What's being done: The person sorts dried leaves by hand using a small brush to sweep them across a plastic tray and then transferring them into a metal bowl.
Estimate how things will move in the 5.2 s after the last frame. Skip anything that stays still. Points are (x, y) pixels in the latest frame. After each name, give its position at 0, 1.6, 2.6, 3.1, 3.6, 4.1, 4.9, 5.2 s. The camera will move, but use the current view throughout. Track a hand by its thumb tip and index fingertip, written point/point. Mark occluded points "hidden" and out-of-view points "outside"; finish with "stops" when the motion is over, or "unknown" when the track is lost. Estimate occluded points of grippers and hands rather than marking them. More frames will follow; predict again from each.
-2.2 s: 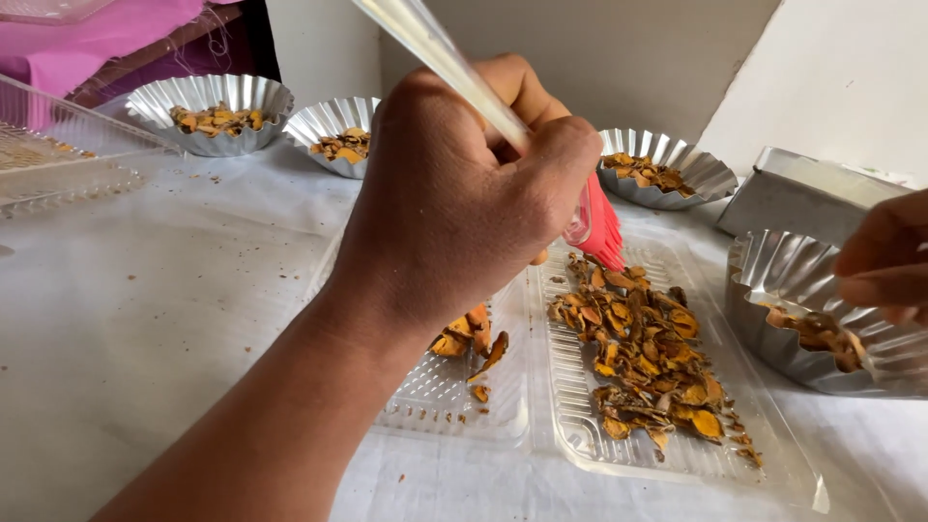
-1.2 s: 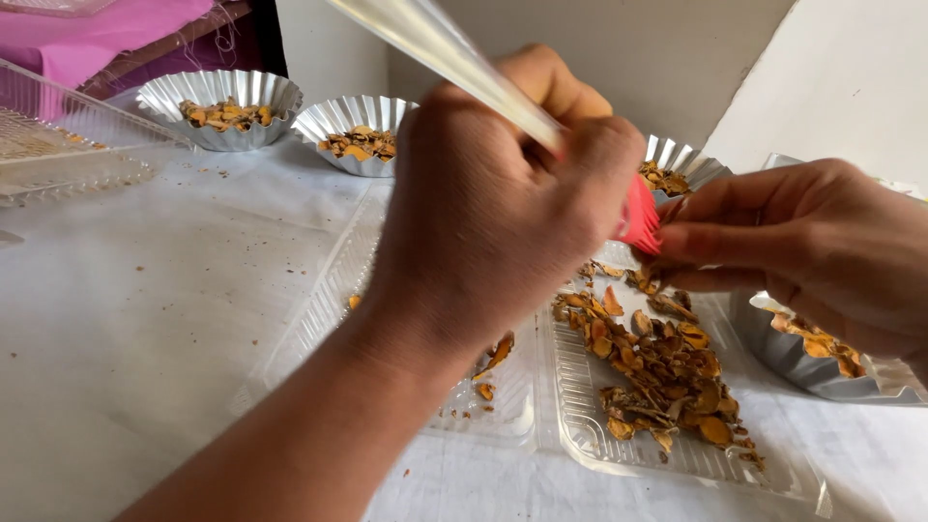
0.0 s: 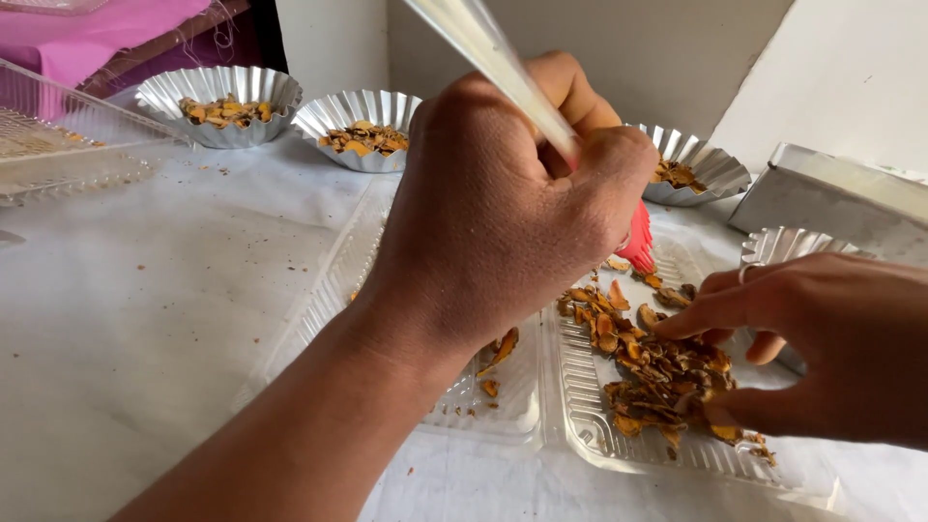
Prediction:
red silicone brush with clear handle: (558, 138) (564, 147) (565, 140) (567, 138) (541, 123) (553, 127) (585, 140) (569, 149)
pinch of dried orange slices: (693, 374) (827, 319) hidden hidden hidden hidden hidden hidden
pinch of dried orange slices: hidden (708, 408) (699, 380) (705, 191) (827, 321) hidden hidden hidden
large dried orange slice: hidden hidden hidden (702, 399) (702, 399) (708, 405) (717, 235) (867, 250)
left hand: (612, 152)/(582, 191) (616, 172)/(597, 209) (615, 158)/(591, 195) (634, 155)/(601, 197) (604, 137)/(580, 179) (610, 140)/(588, 184) (675, 152)/(645, 188) (614, 169)/(602, 203)
right hand: (712, 411)/(652, 331) (858, 267)/(831, 245) (705, 408)/(678, 382) (728, 187)/(704, 183) (855, 234)/(829, 207) (727, 418)/(693, 405) (730, 233)/(769, 198) (861, 204)/(854, 174)

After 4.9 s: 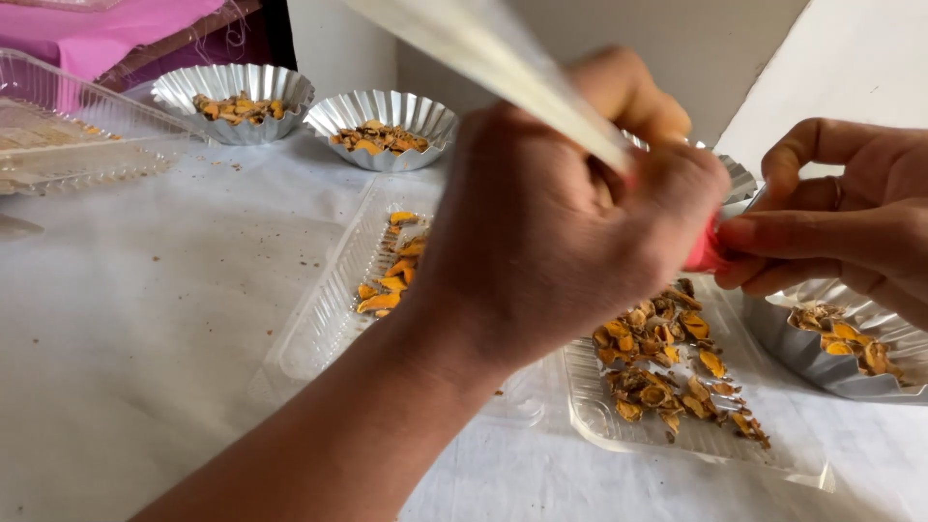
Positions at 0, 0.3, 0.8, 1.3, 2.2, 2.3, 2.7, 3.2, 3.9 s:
red silicone brush with clear handle: (602, 142) (584, 151) (698, 256) (624, 188) (514, 110) (514, 114) (521, 113) (541, 101) (563, 156)
large dried orange slice: (729, 236) (873, 255) (854, 335) (854, 335) hidden hidden hidden hidden hidden
pinch of dried orange slices: hidden hidden hidden hidden (627, 336) (627, 337) (653, 291) (735, 165) (839, 331)
left hand: (690, 156)/(660, 190) (628, 171)/(615, 204) (748, 334)/(732, 363) (674, 235)/(639, 282) (547, 133)/(548, 166) (545, 139)/(554, 173) (559, 131)/(563, 163) (627, 80)/(626, 128) (605, 180)/(582, 228)
right hand: (736, 237)/(776, 204) (866, 211)/(860, 181) (780, 219)/(784, 213) (757, 230)/(741, 223) (632, 361)/(610, 327) (640, 358)/(609, 335) (673, 312)/(651, 287) (754, 185)/(739, 187) (859, 295)/(840, 286)

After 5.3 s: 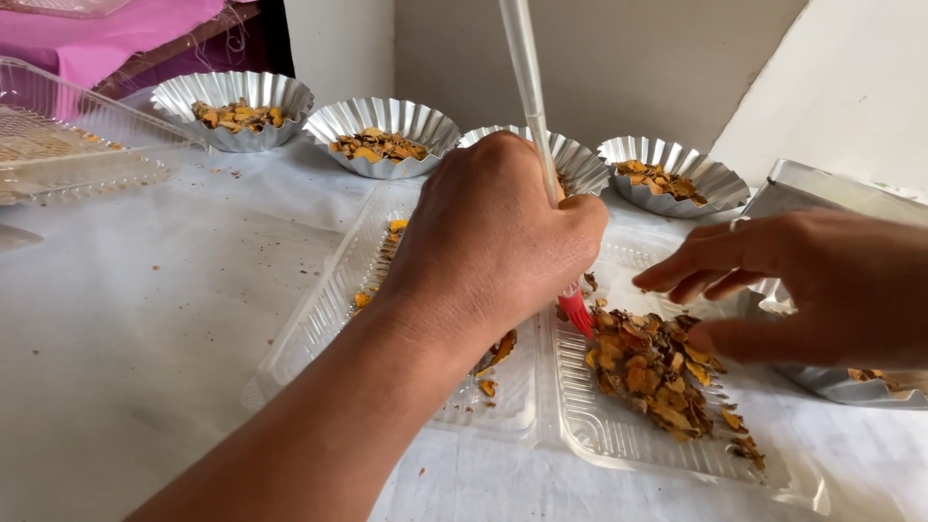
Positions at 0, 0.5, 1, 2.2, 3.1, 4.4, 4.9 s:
red silicone brush with clear handle: (547, 167) (537, 160) (556, 148) (614, 194) (607, 204) (507, 123) (507, 116)
pinch of dried orange slices: (645, 345) (633, 341) (681, 182) (824, 332) hidden hidden hidden
pinch of dried orange slices: hidden hidden hidden hidden hidden (620, 327) (696, 180)
left hand: (559, 219)/(512, 239) (555, 206)/(506, 218) (615, 168)/(612, 211) (669, 256)/(670, 301) (649, 256)/(614, 310) (544, 139)/(566, 165) (571, 126)/(576, 162)
right hand: (697, 337)/(641, 289) (648, 357)/(613, 349) (728, 185)/(684, 187) (800, 235)/(780, 238) (745, 240)/(724, 232) (638, 321)/(625, 327) (723, 176)/(698, 176)

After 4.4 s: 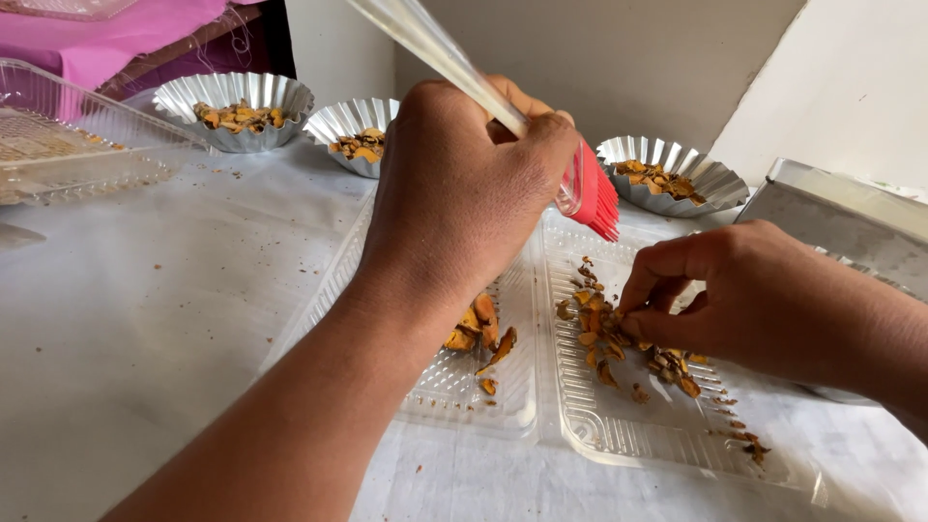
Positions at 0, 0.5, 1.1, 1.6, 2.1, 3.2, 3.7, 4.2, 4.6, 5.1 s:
red silicone brush with clear handle: (510, 119) (511, 111) (529, 132) (528, 153) (533, 172) (522, 117) (536, 128) (529, 125) (512, 110) (516, 115)
pinch of dried orange slices: (624, 325) (699, 178) (804, 304) hidden hidden hidden hidden hidden hidden hidden
pinch of dried orange slices: hidden hidden (646, 333) (646, 333) (648, 341) (689, 198) (823, 311) hidden hidden hidden
pinch of dried orange slices: hidden hidden hidden hidden hidden hidden (611, 323) (611, 323) (613, 333) (622, 342)
left hand: (547, 135)/(569, 162) (575, 122)/(580, 158) (566, 153)/(555, 200) (561, 187)/(533, 233) (568, 228)/(529, 253) (595, 126)/(591, 160) (580, 146)/(564, 188) (571, 129)/(572, 172) (545, 124)/(555, 160) (546, 125)/(556, 160)
right hand: (641, 319)/(628, 325) (727, 173)/(702, 173) (826, 272)/(811, 269) (653, 361)/(637, 328) (678, 359)/(627, 357) (715, 191)/(688, 199) unknown

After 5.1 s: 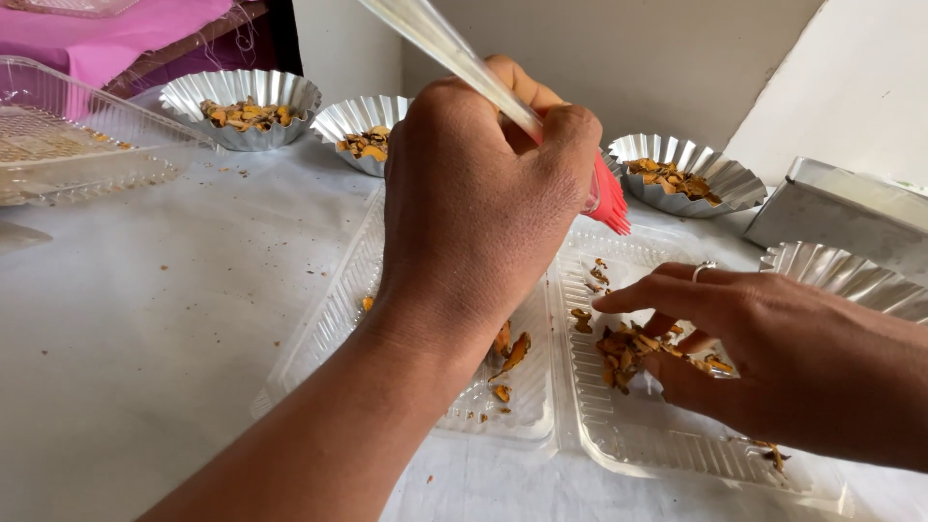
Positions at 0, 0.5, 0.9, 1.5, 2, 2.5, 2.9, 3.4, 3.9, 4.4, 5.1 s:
red silicone brush with clear handle: (522, 116) (526, 122) (536, 128) (559, 120) (532, 127) (500, 121) (574, 152) (576, 146) (572, 147) (577, 153) (591, 162)
pinch of dried orange slices: (632, 352) (637, 353) (648, 344) (692, 194) (694, 190) (848, 327) (843, 336) hidden hidden hidden hidden
left hand: (554, 126)/(565, 162) (560, 132)/(565, 170) (569, 139)/(572, 180) (623, 125)/(609, 163) (578, 140)/(581, 217) (539, 136)/(516, 192) (628, 201)/(622, 243) (589, 171)/(557, 229) (573, 186)/(549, 219) (575, 191)/(554, 217) (573, 209)/(561, 235)
right hand: (642, 357)/(590, 310) (619, 383)/(569, 304) (639, 354)/(615, 341) (713, 204)/(681, 188) (731, 185)/(695, 170) (871, 319)/(834, 304) (797, 272)/(794, 268) (668, 292)/(634, 253) (663, 290)/(609, 275) (715, 433)/(681, 316) (769, 459)/(793, 469)

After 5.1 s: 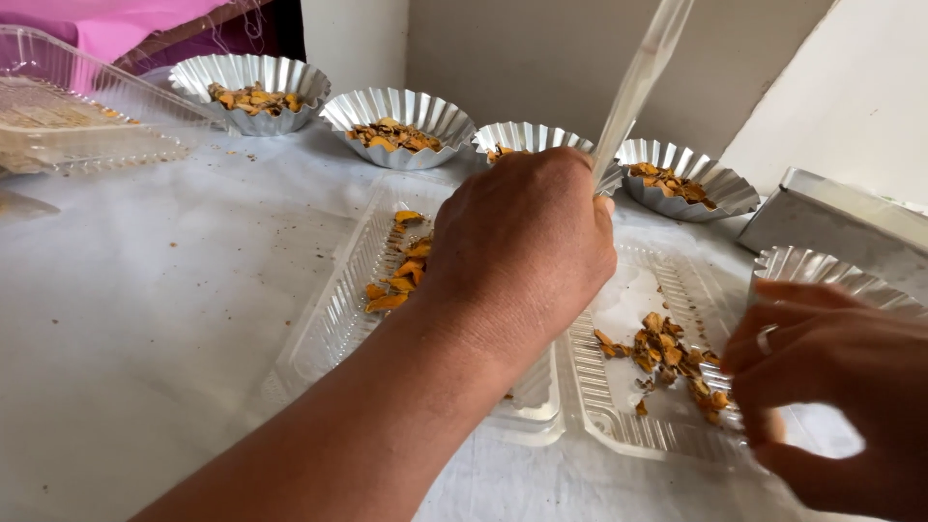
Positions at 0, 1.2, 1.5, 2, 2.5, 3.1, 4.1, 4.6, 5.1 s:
red silicone brush with clear handle: (603, 160) (605, 171) (606, 170) (606, 173) (602, 171) (600, 168) (563, 103) (592, 94) (624, 154)
pinch of dried orange slices: (661, 348) (661, 348) (661, 348) (636, 335) (662, 352) (661, 346) (679, 275) (709, 234) (876, 246)
left hand: (585, 203)/(571, 229) (592, 207)/(570, 230) (597, 208)/(575, 234) (599, 210)/(573, 226) (595, 209)/(572, 224) (591, 206)/(573, 231) (600, 123)/(558, 195) (654, 84)/(646, 142) (658, 194)/(681, 251)
right hand: (759, 450)/(780, 461) (705, 339)/(627, 312) (721, 350)/(668, 332) (616, 358)/(579, 328) (641, 363)/(588, 347) (657, 360)/(624, 349) (688, 283)/(667, 266) (738, 219)/(734, 234) (858, 234)/(861, 237)

